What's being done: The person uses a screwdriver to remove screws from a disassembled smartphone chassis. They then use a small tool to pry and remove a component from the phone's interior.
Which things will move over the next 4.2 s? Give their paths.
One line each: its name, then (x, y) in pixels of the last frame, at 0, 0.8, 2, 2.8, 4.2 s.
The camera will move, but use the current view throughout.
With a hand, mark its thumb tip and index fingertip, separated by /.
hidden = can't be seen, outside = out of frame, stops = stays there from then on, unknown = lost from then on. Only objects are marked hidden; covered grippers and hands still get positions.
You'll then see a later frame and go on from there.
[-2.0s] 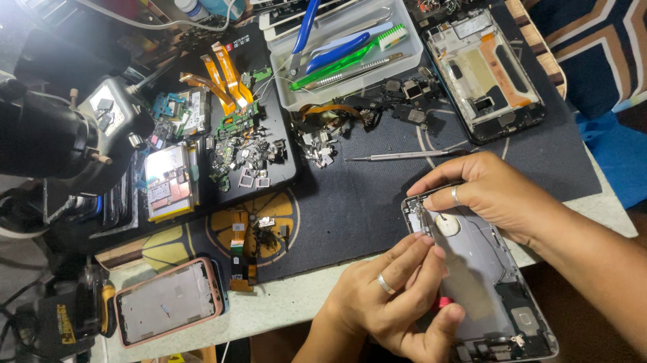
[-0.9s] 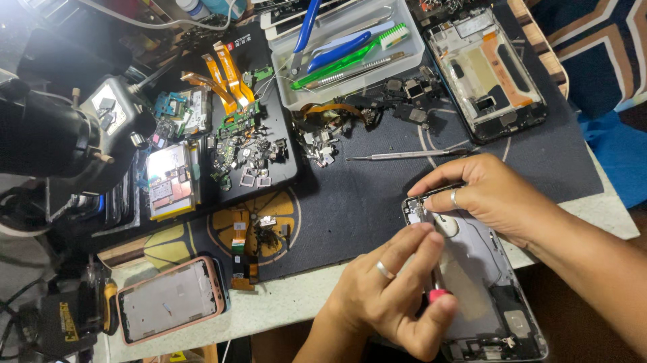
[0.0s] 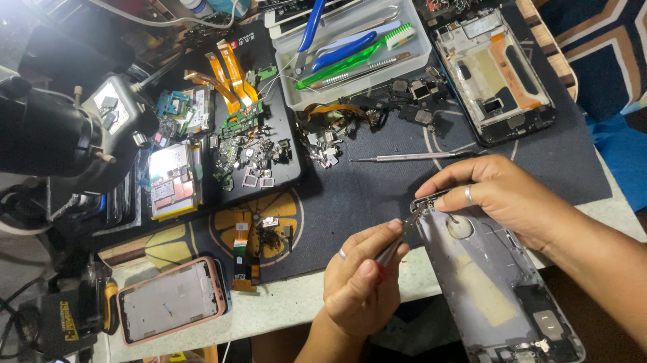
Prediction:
silver smartphone chassis: (493, 280) (490, 279) (455, 257) (448, 261) (478, 246)
red-capped precision screwdriver: (392, 247) (361, 209) (335, 213) (353, 219) (366, 230)
left hand: (400, 248)/(366, 255) (351, 212)/(317, 206) (331, 218)/(290, 219) (358, 223)/(320, 221) (375, 231)/(335, 233)
right hand: (437, 204)/(421, 197) (433, 211)/(420, 199) (423, 207)/(414, 194) (414, 210)/(415, 198) (463, 289)/(430, 218)

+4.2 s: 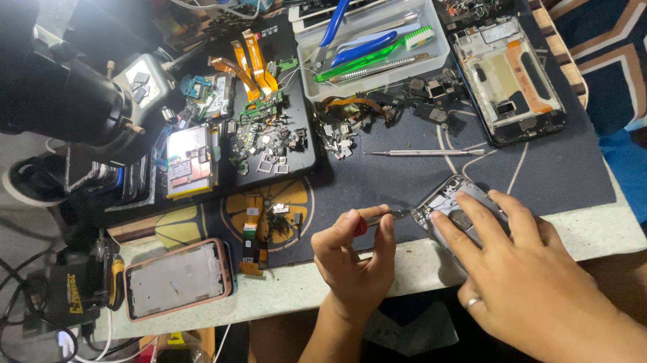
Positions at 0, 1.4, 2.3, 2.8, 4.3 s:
silver smartphone chassis: (485, 242) (510, 253) (501, 248) (489, 248) (499, 250)
right hand: (468, 284)/(441, 213) (459, 282)/(442, 211) (472, 277)/(443, 214) (463, 280)/(450, 202) (491, 295)/(489, 228)

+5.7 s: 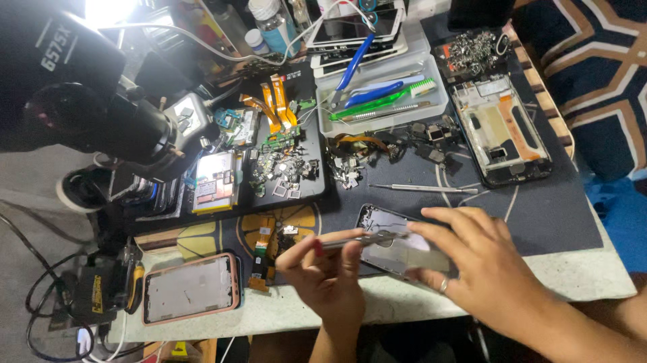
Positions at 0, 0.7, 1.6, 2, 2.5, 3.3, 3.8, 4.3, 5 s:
silver smartphone chassis: (412, 247) (414, 249) (489, 192) (487, 218) (485, 205) (478, 213) (460, 235) stops
red-capped precision screwdriver: (354, 240) (335, 232) (306, 231) (334, 250) (355, 248) (360, 240) (351, 244) (340, 261) (345, 266)
left hand: (352, 245)/(311, 239) (326, 235)/(293, 232) (287, 240)/(257, 239) (345, 250)/(310, 253) (363, 254)/(328, 255) (368, 243)/(341, 243) (360, 244)/(329, 241) (351, 259)/(318, 257) (352, 268)/(319, 267)
right hand: (415, 275)/(415, 227) (434, 241)/(444, 220) (466, 224)/(458, 210) (450, 240)/(443, 231) (458, 231)/(451, 213) (452, 238)/(438, 236) (464, 275)/(465, 326) (419, 271)/(416, 247) (415, 268)/(417, 248)

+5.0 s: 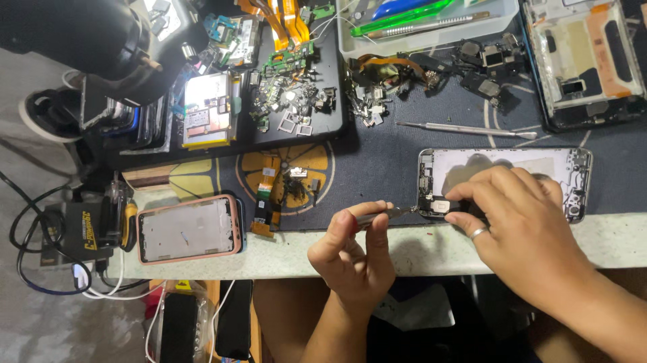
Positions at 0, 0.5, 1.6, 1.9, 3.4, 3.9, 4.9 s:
red-capped precision screwdriver: (374, 217) (381, 221) (383, 218) (384, 220) (406, 231) (375, 223) (400, 228)
left hand: (380, 219)/(345, 217) (388, 220)/(357, 221) (394, 218)/(360, 218) (394, 218)/(360, 218) (412, 230)/(390, 219) (383, 224)/(354, 208) (413, 226)/(392, 212)
right hand: (451, 223)/(456, 200) (454, 220)/(459, 200) (450, 221)/(453, 198) (449, 221)/(454, 199) (478, 224)/(479, 207) (473, 218)/(477, 201) (471, 217)/(476, 204)

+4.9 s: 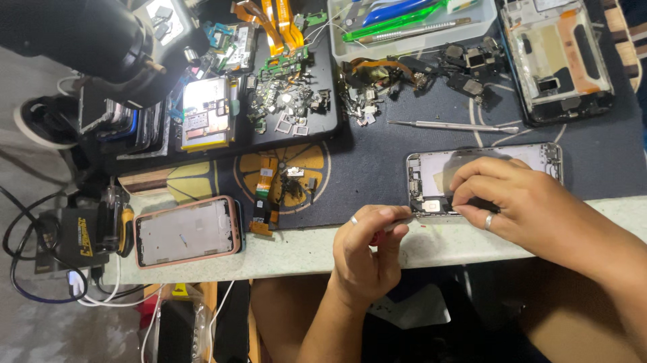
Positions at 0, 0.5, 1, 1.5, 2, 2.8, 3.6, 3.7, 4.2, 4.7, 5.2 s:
red-capped precision screwdriver: (392, 226) hidden hidden hidden hidden (420, 231) (416, 221) (417, 224) (384, 212) (405, 215) hidden
left hand: (405, 225)/(384, 211) (429, 217)/(436, 182) (427, 210)/(428, 195) (427, 223)/(438, 212) (421, 221)/(423, 215) (425, 228)/(438, 227) (441, 222)/(434, 214) (449, 224)/(433, 215) (400, 208)/(374, 203) (416, 214)/(399, 205) (412, 218)/(422, 207)
right hand: (458, 217)/(462, 204) (459, 216)/(459, 203) (458, 215)/(460, 202) (459, 216)/(460, 203) (459, 224)/(456, 203) (451, 226)/(442, 198) (451, 226)/(443, 198) (451, 225)/(442, 197) (446, 225)/(444, 201) stops

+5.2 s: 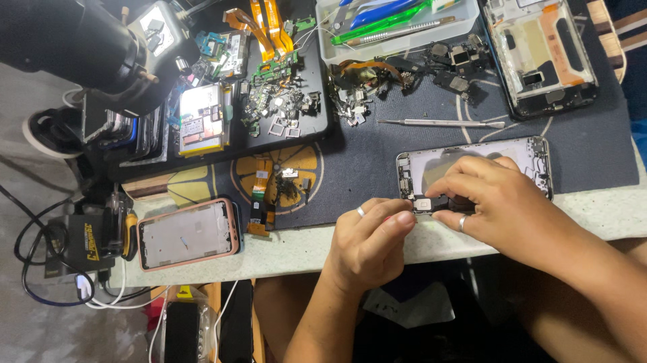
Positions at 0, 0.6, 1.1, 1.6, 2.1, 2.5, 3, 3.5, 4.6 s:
red-capped precision screwdriver: hidden hidden hidden hidden hidden hidden hidden (389, 205) (383, 190)
left hand: (401, 217)/(407, 206) (402, 216)/(404, 205) (405, 210)/(394, 202) (406, 215)/(421, 205) (422, 214)/(412, 194) (412, 206)/(405, 193) (408, 209)/(398, 198) (398, 205)/(380, 191) (401, 195)/(351, 174)
right hand: (438, 224)/(434, 197) (436, 222)/(432, 195) (438, 223)/(434, 197) (439, 223)/(433, 196) (437, 223)/(433, 196) (433, 222)/(433, 194) (439, 215)/(442, 202) (436, 221)/(438, 202) (433, 208)/(433, 198)

